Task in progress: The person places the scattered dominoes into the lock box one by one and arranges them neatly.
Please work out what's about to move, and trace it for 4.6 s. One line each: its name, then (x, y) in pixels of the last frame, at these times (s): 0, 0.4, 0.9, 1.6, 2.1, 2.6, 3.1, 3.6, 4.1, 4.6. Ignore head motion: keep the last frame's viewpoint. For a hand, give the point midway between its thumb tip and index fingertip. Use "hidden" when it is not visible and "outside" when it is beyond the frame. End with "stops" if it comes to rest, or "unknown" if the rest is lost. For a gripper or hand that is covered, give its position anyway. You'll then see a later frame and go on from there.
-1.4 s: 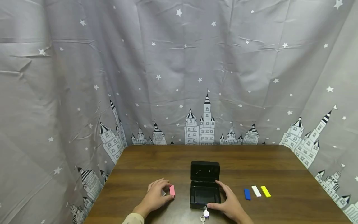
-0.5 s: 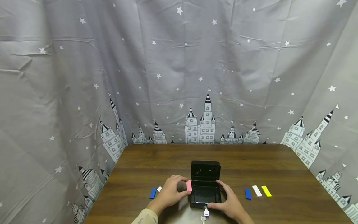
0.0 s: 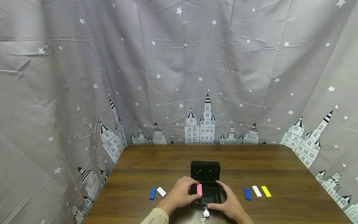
pink domino: (200, 190) (207, 192) (211, 193) (214, 194) stops
left hand: (193, 189) (201, 191) (204, 192) (208, 195) (210, 195) (205, 189) (196, 186) (179, 185) (162, 187) (157, 192)

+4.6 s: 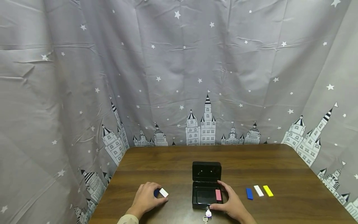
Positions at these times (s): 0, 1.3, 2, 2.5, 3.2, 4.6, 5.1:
white domino: (163, 192) (166, 193) (172, 190) (186, 189) (206, 191) (214, 195) (214, 195)
left hand: (159, 193) (161, 194) (168, 190) (181, 190) (201, 191) (208, 195) (208, 195)

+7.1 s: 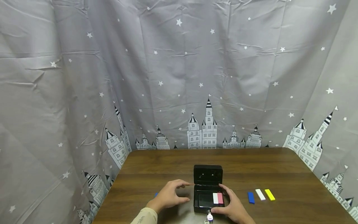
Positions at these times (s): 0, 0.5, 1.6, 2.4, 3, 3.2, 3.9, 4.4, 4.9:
blue domino: (157, 194) hidden (157, 198) (159, 198) (164, 193) (167, 193) (178, 194) (192, 192) (205, 193)
left hand: (184, 191) (170, 192) (153, 198) (156, 197) (161, 193) (164, 193) (174, 194) (188, 192) (201, 193)

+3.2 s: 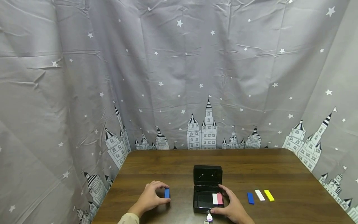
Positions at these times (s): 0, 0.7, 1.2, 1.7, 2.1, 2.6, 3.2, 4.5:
blue domino: (167, 194) (177, 194) (192, 192) (205, 193) (210, 198) stops
left hand: (164, 193) (174, 194) (188, 192) (200, 194) (205, 198) (206, 199) (206, 195) (195, 193)

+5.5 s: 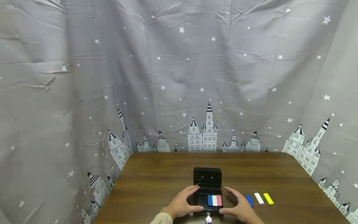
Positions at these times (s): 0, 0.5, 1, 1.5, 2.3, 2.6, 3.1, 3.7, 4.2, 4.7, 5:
yellow domino: (268, 198) (268, 198) (268, 198) (268, 198) (268, 199) (269, 201) (270, 199) (264, 192) (249, 189) (232, 190) (223, 191)
right hand: (214, 197) (231, 194) (246, 193) (256, 195) (259, 200) (260, 200) (261, 200) (255, 192) (241, 189) (223, 190) (215, 191)

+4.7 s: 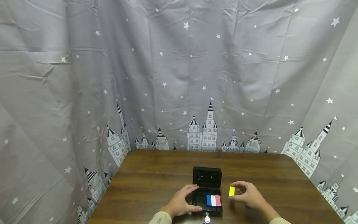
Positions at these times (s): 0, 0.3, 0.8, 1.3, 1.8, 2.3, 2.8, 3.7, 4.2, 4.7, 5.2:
yellow domino: (232, 191) (223, 192) (214, 192) (204, 196) (199, 199) (196, 201) stops
right hand: (223, 191) (215, 192) (205, 191) (195, 196) (192, 200) (189, 201) (189, 202) (190, 199) (199, 192) (209, 191) (220, 195)

